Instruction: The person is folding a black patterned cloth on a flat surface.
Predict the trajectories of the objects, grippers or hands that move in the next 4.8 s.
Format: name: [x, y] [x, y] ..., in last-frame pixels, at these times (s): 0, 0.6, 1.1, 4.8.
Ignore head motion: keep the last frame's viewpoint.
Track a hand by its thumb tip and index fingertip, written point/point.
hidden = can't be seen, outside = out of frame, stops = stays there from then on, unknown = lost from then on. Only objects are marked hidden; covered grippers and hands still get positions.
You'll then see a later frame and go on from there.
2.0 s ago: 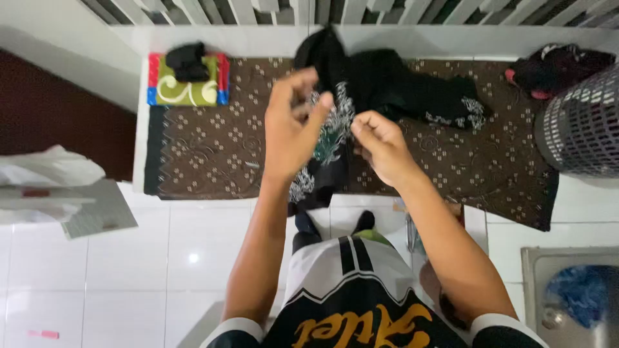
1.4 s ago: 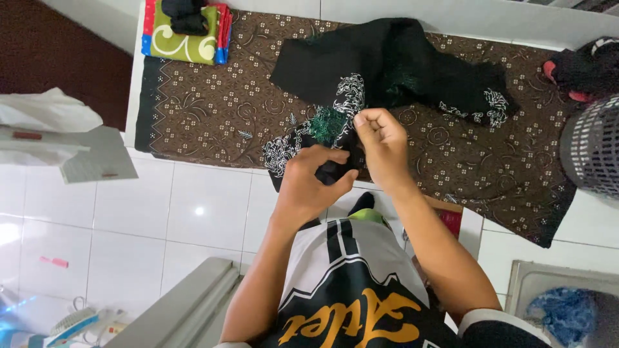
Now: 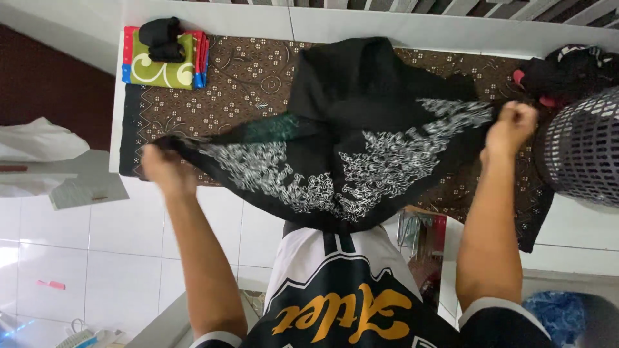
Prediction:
black cloth with white and green pattern: [343, 140] [329, 119] [301, 108] [282, 130]
left hand: [155, 146]/[163, 145] [147, 129]/[157, 121] [48, 177]/[43, 169] outside
right hand: [515, 102]/[514, 107] [495, 71]/[494, 78] [502, 30]/[501, 34] unknown

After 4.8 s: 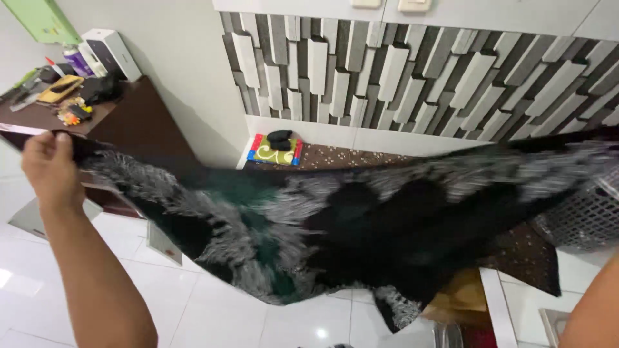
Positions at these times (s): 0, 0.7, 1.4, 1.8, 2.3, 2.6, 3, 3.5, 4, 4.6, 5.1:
black cloth with white and green pattern: [334, 227] [339, 208] [337, 171] [352, 165] [350, 165] [350, 170] [333, 170] [303, 163] [300, 160] [349, 140] [366, 101]
left hand: [54, 137]/[49, 139] outside outside outside outside [394, 6]/[392, 2] outside outside outside outside outside

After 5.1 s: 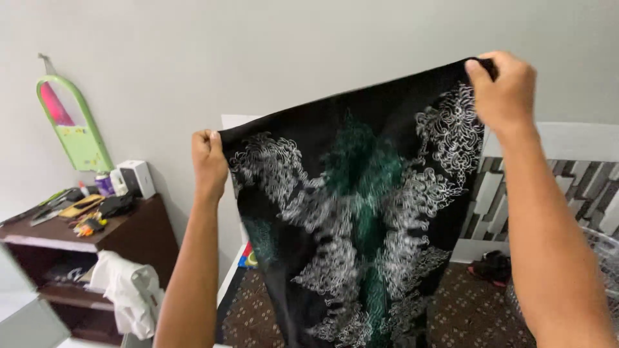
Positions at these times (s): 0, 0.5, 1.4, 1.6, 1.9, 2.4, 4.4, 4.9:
black cloth with white and green pattern: [356, 213] [363, 208] [323, 237] [370, 207] [358, 222] [370, 226] outside outside
left hand: [213, 134]/[216, 137] [209, 110]/[211, 115] [193, 103]/[193, 108] [236, 124]/[234, 127] [216, 123]/[214, 128] [237, 113]/[233, 116] [269, 324]/[266, 329] [301, 334]/[291, 333]
right hand: [457, 75]/[456, 78] [485, 67]/[484, 65] [430, 120]/[434, 128] [484, 75]/[488, 80] [493, 94]/[499, 96] [498, 108]/[510, 116] unknown

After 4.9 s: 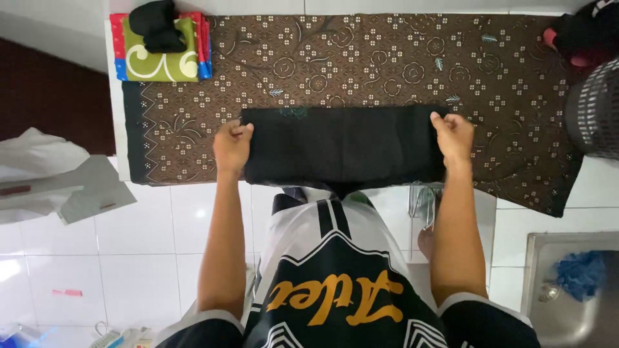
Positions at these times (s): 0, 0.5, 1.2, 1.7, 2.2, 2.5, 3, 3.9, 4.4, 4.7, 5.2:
black cloth with white and green pattern: [343, 147] [349, 145] [353, 150] [356, 161] [353, 170] [353, 176] [358, 187] [339, 196] [265, 180] [188, 196] [135, 104]
left hand: [250, 128]/[238, 125] [251, 123]/[244, 120] [264, 159]/[253, 177] [261, 177]/[258, 183] [258, 186]/[254, 190] [251, 178]/[251, 179] [248, 185]/[241, 201] [197, 189]/[200, 207] outside unknown
right hand: [434, 116]/[441, 119] [447, 121]/[466, 103] [448, 156]/[462, 133] [449, 159]/[462, 141] [447, 166]/[461, 144] [448, 163]/[464, 146] [458, 171]/[473, 150] [471, 165]/[483, 152] outside unknown

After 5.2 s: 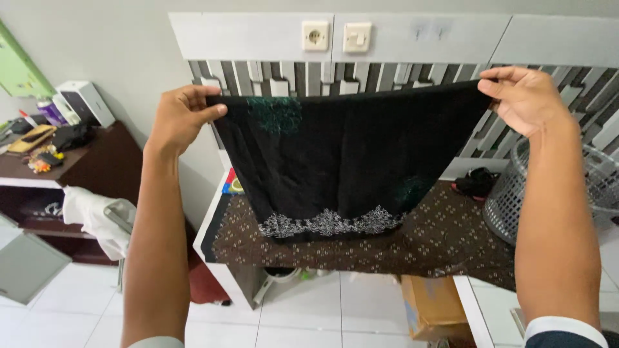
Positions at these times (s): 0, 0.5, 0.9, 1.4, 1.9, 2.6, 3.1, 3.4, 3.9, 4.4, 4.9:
black cloth with white and green pattern: [340, 162] [340, 161] [340, 170] [339, 161] [331, 180] [338, 228] [342, 243] [347, 243] [350, 225] [348, 220] [339, 220]
left hand: [225, 107]/[221, 94] [215, 90]/[211, 88] [215, 90]/[212, 87] [209, 94]/[205, 95] [244, 98]/[240, 96] [238, 283]/[236, 281] [257, 311]/[257, 311] [258, 308]/[257, 307] [255, 275]/[253, 270] [268, 210]/[263, 209] [274, 200]/[271, 199]
right hand: [481, 88]/[483, 78] [476, 90]/[475, 80] [464, 85]/[465, 79] [476, 79]/[474, 81] [434, 92]/[435, 91] [463, 289]/[462, 284] [444, 315]/[443, 312] [449, 313]/[448, 306] [454, 268]/[452, 261] [414, 208]/[421, 203] [401, 210]/[406, 207]

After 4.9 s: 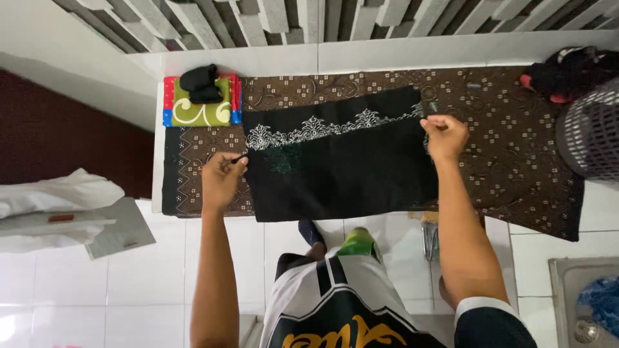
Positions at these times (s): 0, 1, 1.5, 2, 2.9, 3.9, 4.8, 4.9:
black cloth with white and green pattern: [339, 159] [345, 161] [362, 115] outside outside [391, 140] [378, 128] [381, 113]
left hand: [245, 159]/[240, 158] [236, 171]/[230, 166] [191, 107]/[184, 105] outside outside [244, 231]/[238, 224] [222, 176]/[213, 168] [198, 138]/[188, 133]
right hand: [421, 119]/[428, 115] [443, 129]/[445, 112] [561, 44]/[556, 32] outside unknown

